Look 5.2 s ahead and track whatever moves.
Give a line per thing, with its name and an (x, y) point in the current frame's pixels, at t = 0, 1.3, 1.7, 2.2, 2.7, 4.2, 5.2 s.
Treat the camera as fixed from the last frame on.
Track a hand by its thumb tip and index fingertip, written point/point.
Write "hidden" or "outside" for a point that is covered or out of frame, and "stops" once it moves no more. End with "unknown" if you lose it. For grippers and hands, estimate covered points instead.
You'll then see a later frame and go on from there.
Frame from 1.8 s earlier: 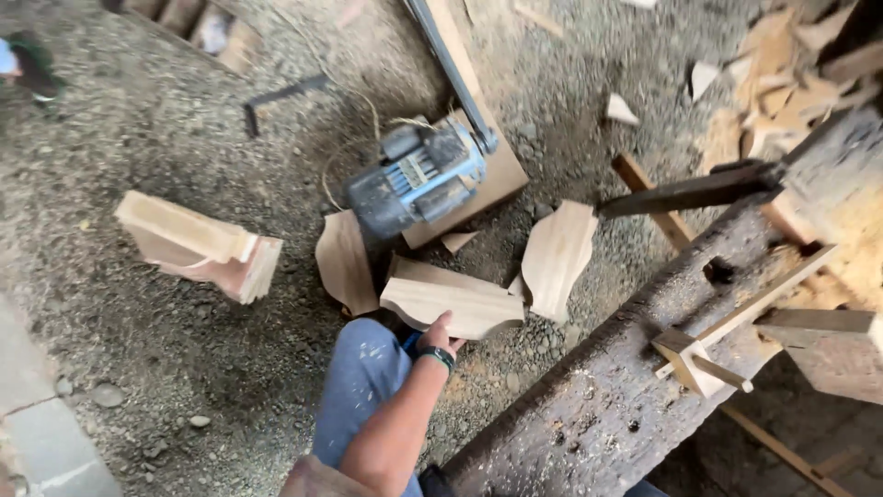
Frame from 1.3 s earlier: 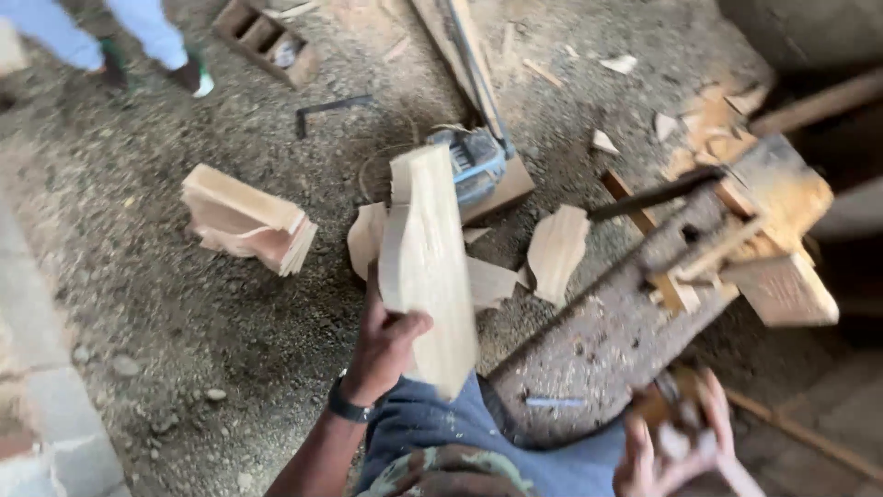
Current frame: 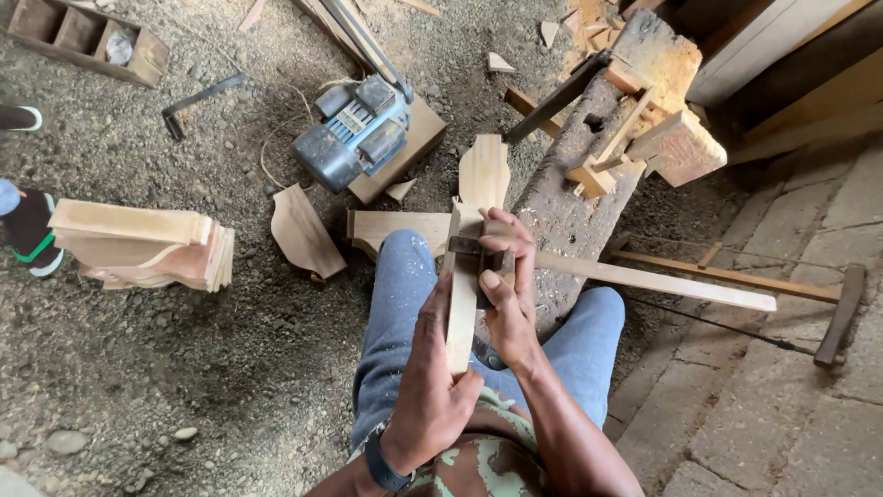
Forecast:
curved wooden board: (464, 287) (393, 323) (387, 305) (373, 293) (372, 294) (390, 254) (330, 256)
dark wooden marking gauge: (505, 255) (479, 253) (473, 241) (453, 233) (451, 237) (452, 176) (419, 245)
left hand: (467, 367)/(447, 277) (269, 303)/(234, 282) (260, 320)/(230, 296) (258, 314)/(211, 290) (249, 310)/(202, 289) (331, 270)/(332, 247) (285, 284)/(287, 273)
right hand: (490, 275)/(487, 244) (437, 313)/(472, 230) (432, 309)/(464, 230) (417, 313)/(449, 228) (416, 322)/(447, 235) (414, 218)/(448, 147) (378, 284)/(387, 239)

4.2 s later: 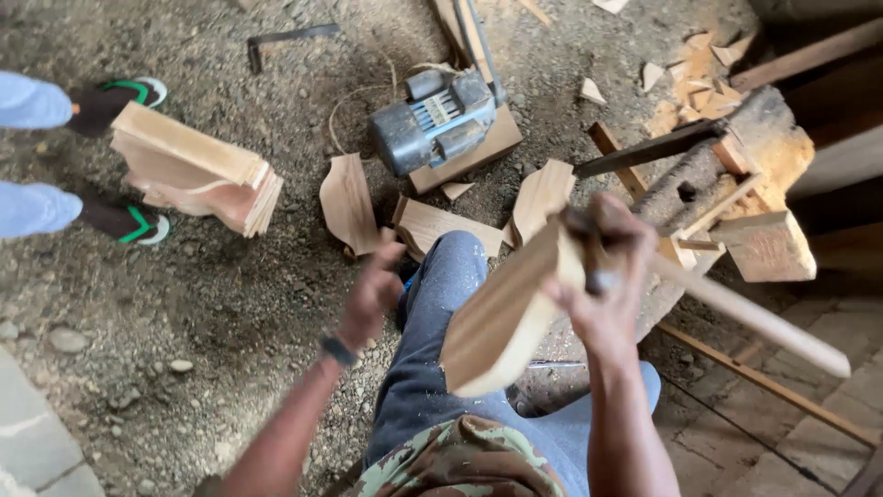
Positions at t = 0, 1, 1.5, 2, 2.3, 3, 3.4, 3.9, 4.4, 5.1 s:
curved wooden board: (508, 312) (399, 260) (400, 272) (286, 291) (288, 293) (337, 296) (428, 218) (505, 257) (516, 274) (516, 271)
dark wooden marking gauge: (607, 255) (533, 306) (523, 317) (546, 381) (536, 380) (544, 370) (623, 343) (598, 257) (590, 287) (583, 284)
left hand: (403, 281)/(407, 254) (349, 278)/(351, 264) (362, 277)/(357, 265) (251, 284)/(251, 287) (255, 284)/(254, 285) (307, 292)/(337, 288) (427, 254)/(405, 211) (493, 324)/(489, 265) (536, 343)/(495, 257) (508, 334)/(500, 237)
right hand: (553, 288)/(606, 218) (485, 338)/(494, 284) (494, 348)/(499, 297) (524, 407)/(528, 371) (514, 405)/(519, 370) (521, 395)/(526, 358) (609, 369)/(617, 318) (609, 258)/(590, 221) (604, 278)/(574, 241) (577, 293)/(566, 258)

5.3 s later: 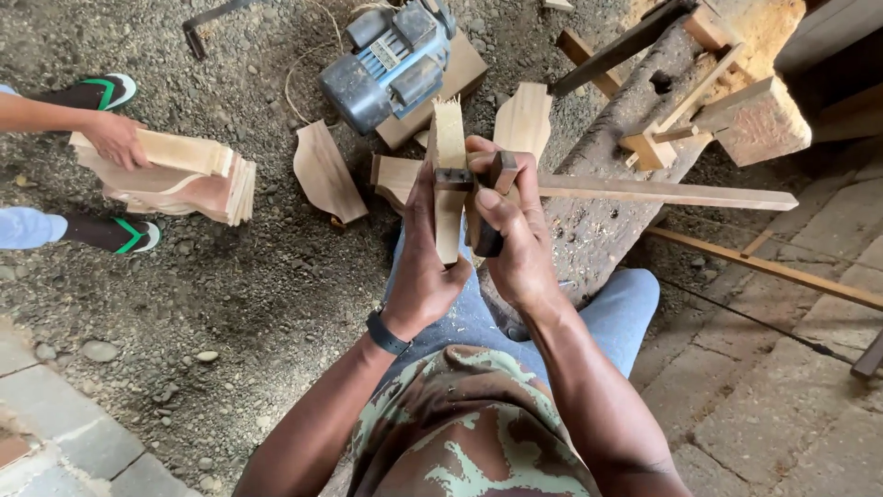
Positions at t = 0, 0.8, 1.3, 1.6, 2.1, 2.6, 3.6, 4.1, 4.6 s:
curved wooden board: (448, 193) (464, 275) (474, 286) (474, 313) (427, 216) (436, 223) (444, 226) (437, 236) (419, 243)
dark wooden marking gauge: (497, 182) (494, 157) (583, 290) (594, 325) (505, 324) (498, 333) (500, 347) (516, 326) (560, 300)
left hand: (461, 253)/(420, 158) (472, 324)/(447, 263) (510, 372)/(490, 312) (421, 334)/(461, 354) (416, 244)/(463, 272) (429, 230)/(456, 238) (442, 241)/(447, 240) (431, 240)/(454, 245) (401, 232)/(434, 225)
right hand: (480, 193)/(478, 166) (480, 147)/(486, 139) (527, 334)/(585, 252) (537, 370)/(592, 295) (470, 374)/(485, 313) (499, 336)/(470, 312) (476, 351)/(481, 337) (513, 326)/(506, 305) (556, 301)/(550, 280)

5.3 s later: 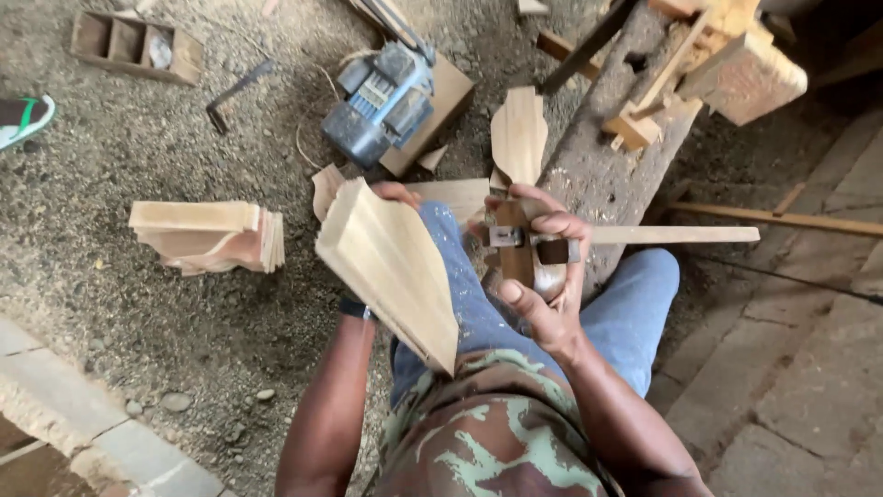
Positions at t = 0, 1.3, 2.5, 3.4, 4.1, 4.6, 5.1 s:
curved wooden board: (390, 269) (449, 252) (410, 198) (408, 190) (414, 266) (426, 293) (441, 271)
dark wooden marking gauge: (538, 243) (484, 292) (436, 176) (433, 173) (430, 226) (467, 324) (486, 323)
left hand: (386, 216)/(407, 211) (430, 225)/(446, 214) (348, 153)/(390, 134) (352, 165)/(385, 146) (381, 257)/(375, 236) (405, 283)/(443, 308) (430, 271)/(439, 268)
right hand: (503, 294)/(539, 232) (445, 344)/(452, 306) (408, 171)/(407, 148) (410, 172)/(412, 161) (396, 232)/(417, 223) (458, 338)/(452, 324) (466, 326)/(464, 314)

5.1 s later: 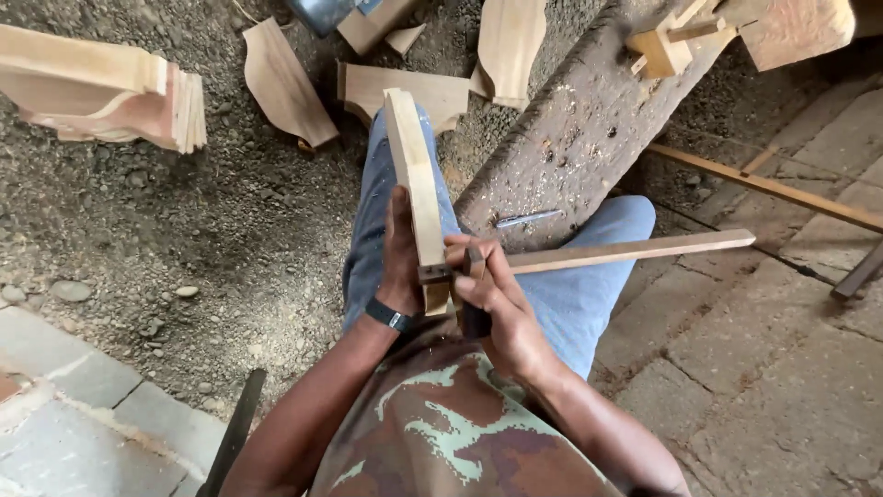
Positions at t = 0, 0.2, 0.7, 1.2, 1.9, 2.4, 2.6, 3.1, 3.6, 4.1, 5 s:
curved wooden board: (417, 193) (417, 194) (410, 186) (406, 204) (404, 204) (379, 219) (373, 216) (383, 228) (409, 196) (421, 194) (415, 203)
dark wooden marking gauge: (475, 273) (471, 277) (459, 263) (553, 175) (570, 146) stops
light wooden marking gauge: (661, 50) (661, 50) (661, 50) (661, 50) (661, 50) (661, 50) (663, 35) (642, 61) (487, 242) (469, 288) (469, 285)
left hand: (405, 194)/(412, 187) (405, 197)/(409, 188) (392, 204)/(392, 190) (397, 220)/(393, 206) (398, 226)/(393, 199) (365, 247)/(410, 255) (357, 252)/(400, 263) (367, 240)/(404, 259) (398, 197)/(411, 197) (404, 198)/(415, 180) (400, 207)/(424, 197)
right hand: (459, 283)/(454, 263) (452, 289)/(447, 274) (434, 274)/(438, 262) (540, 154)/(543, 156) (545, 125)/(569, 137) outside/(670, 22) outside/(652, 15) (610, 38)/(635, 24) (492, 257)/(490, 211) (463, 285)/(453, 261) (449, 297)/(451, 269)

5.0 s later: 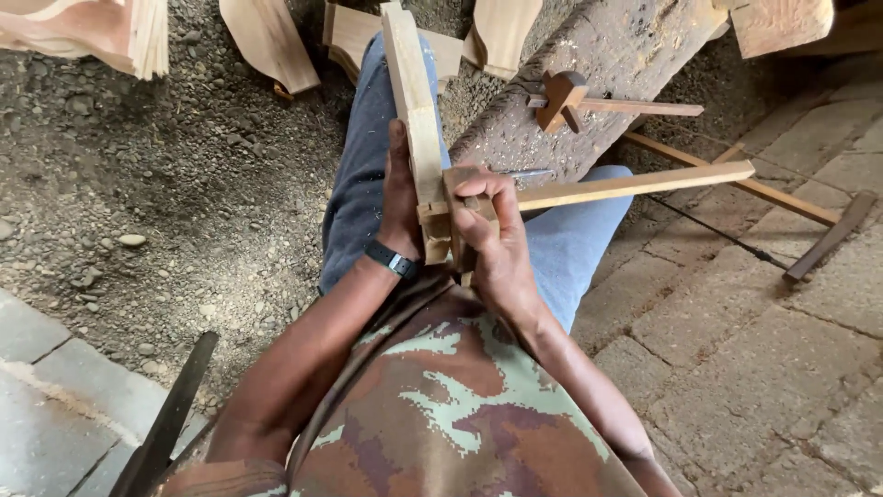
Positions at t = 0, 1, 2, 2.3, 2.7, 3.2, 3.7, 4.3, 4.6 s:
curved wooden board: (418, 131) (411, 136) (395, 105) (408, 113) (416, 116) (408, 74) outside outside outside
light wooden marking gauge: (475, 214) (473, 158) (428, 6) (441, 16) outside outside outside outside outside
left hand: (403, 131)/(426, 128) (376, 88)/(328, 25) (425, 128)/(368, 12) (432, 136)/(379, 30) (434, 152)/(388, 41) (434, 169)/(377, 20) (425, 61)/outside (417, 38)/outside (427, 32)/outside
right hand: (462, 209)/(463, 184) (429, 181)/(486, 111) outside outside outside outside outside outside outside

